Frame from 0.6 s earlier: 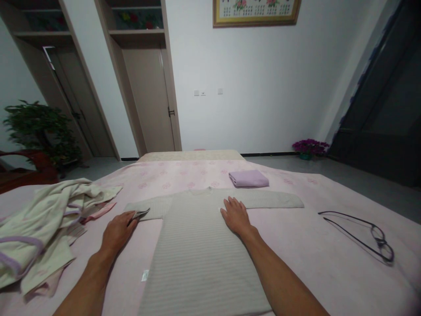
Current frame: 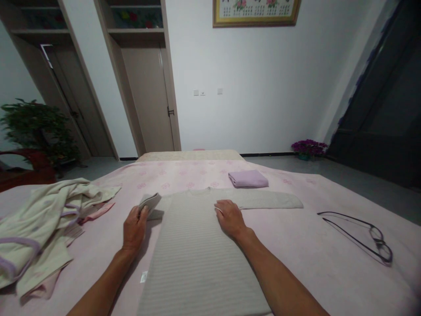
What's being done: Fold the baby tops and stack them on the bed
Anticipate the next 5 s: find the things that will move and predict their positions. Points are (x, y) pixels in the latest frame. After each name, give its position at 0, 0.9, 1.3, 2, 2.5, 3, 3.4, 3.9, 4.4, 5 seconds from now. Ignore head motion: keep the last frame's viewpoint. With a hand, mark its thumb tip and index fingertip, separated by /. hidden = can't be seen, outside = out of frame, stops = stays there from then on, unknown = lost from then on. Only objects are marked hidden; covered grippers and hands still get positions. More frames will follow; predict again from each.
pale grey-green ribbed baby top: (201, 241) (200, 247) (201, 247) (222, 246) (220, 244) (216, 223) (214, 228) (214, 230) (214, 227) (214, 232)
left hand: (146, 208)/(148, 212) (181, 237)/(188, 226) (150, 263)/(150, 255) (199, 260)/(200, 245) (189, 200)/(191, 204) (185, 190)/(181, 190) (188, 201)/(183, 188) (185, 200)/(185, 192) (185, 198)/(186, 193) (184, 196)/(184, 190)

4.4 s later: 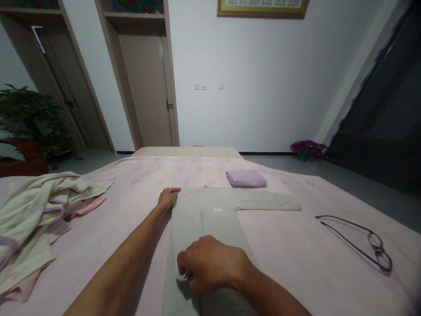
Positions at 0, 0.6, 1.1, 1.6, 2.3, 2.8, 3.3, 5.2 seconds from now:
pale grey-green ribbed baby top: (208, 228) (208, 234) (208, 232) (207, 240) (211, 252) (211, 244) (213, 244) (195, 255)
left hand: (179, 196)/(181, 191) (179, 194)/(180, 187) (184, 195)/(184, 191) (189, 201)/(185, 194) (200, 226)/(195, 210) (200, 226)/(196, 210) (194, 220)/(194, 206) (169, 203)/(170, 199)
right hand: (191, 286)/(184, 274) (184, 296)/(183, 282) (177, 286)/(177, 280) outside/(166, 303) (214, 237)/(208, 235) (288, 204)/(293, 203) (264, 193)/(264, 190) (210, 253)/(203, 247)

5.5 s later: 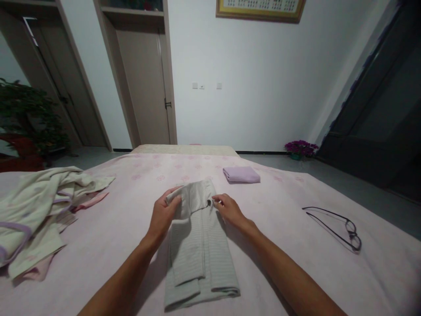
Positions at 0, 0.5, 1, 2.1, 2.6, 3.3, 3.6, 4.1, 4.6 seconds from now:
pale grey-green ribbed baby top: (199, 235) (197, 216) (198, 221) (198, 219) (200, 233) stops
left hand: (183, 195)/(182, 190) (212, 241)/(222, 231) (221, 258)/(225, 253) (225, 256)/(223, 252) (202, 226)/(204, 213) (204, 237)/(204, 217) (202, 234)/(205, 219) (165, 208)/(170, 203) (163, 222)/(169, 220)
right hand: (217, 205)/(212, 201) (209, 195)/(210, 200) (211, 186)/(209, 188) (213, 185)/(212, 182) (205, 193)/(204, 187) (207, 197)/(208, 189) (209, 194)/(209, 188) (220, 208)/(215, 198) (225, 226)/(217, 222)

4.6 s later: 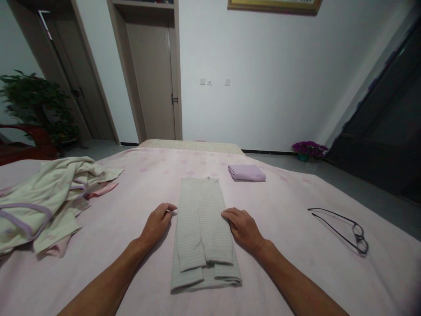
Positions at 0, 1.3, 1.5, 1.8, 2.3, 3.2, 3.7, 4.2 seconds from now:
pale grey-green ribbed baby top: (203, 226) (203, 226) (203, 226) (203, 226) (208, 226) (207, 223) (207, 212) (202, 202)
left hand: (170, 213)/(176, 211) (179, 237)/(184, 232) (179, 235)/(185, 235) (177, 237)/(188, 238) (173, 232)/(181, 230) (186, 240)/(193, 238) (186, 226)/(187, 227) (186, 202)/(186, 204)
right hand: (230, 220)/(221, 216) (231, 233)/(219, 224) (230, 232)/(219, 224) (232, 234)/(222, 230) (237, 237)/(219, 233) (225, 239)/(216, 225) (224, 221)/(218, 217) (223, 204)/(216, 199)

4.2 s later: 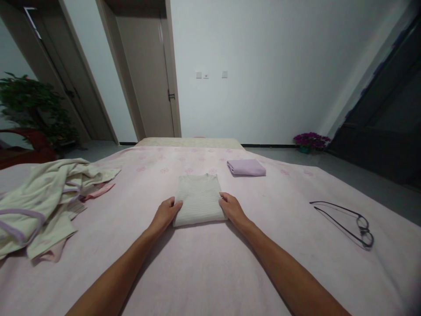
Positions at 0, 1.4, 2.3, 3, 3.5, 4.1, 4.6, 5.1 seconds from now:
pale grey-green ribbed baby top: (199, 201) (200, 201) (201, 205) (203, 192) stops
right hand: (221, 201)/(214, 196) (230, 216)/(213, 201) (221, 211)/(214, 203) (219, 192)/(224, 181) (218, 195)/(216, 184) (224, 194)/(224, 186) (224, 194)/(225, 185) (223, 201)/(220, 201)

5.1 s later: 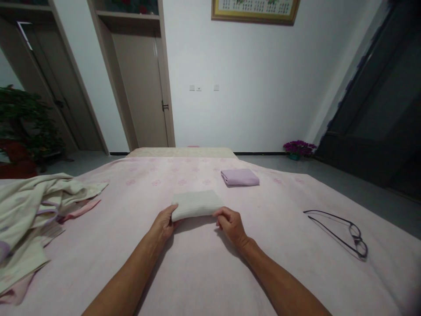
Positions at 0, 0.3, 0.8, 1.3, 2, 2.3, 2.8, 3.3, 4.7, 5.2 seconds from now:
pale grey-green ribbed baby top: (197, 205) (204, 200) (232, 165) (243, 172) stops
cream baby top with purple trim: (20, 221) (20, 221) (20, 221) (20, 221) (20, 221) (20, 221) (20, 221) (20, 221) (24, 226) (162, 221)
right hand: (217, 215)/(214, 216) (215, 204)/(206, 206) (236, 168)/(236, 164) (243, 171)/(246, 169) (244, 179)/(245, 176) (232, 176)/(232, 170) (218, 203)/(215, 197) (216, 216)/(213, 207) stops

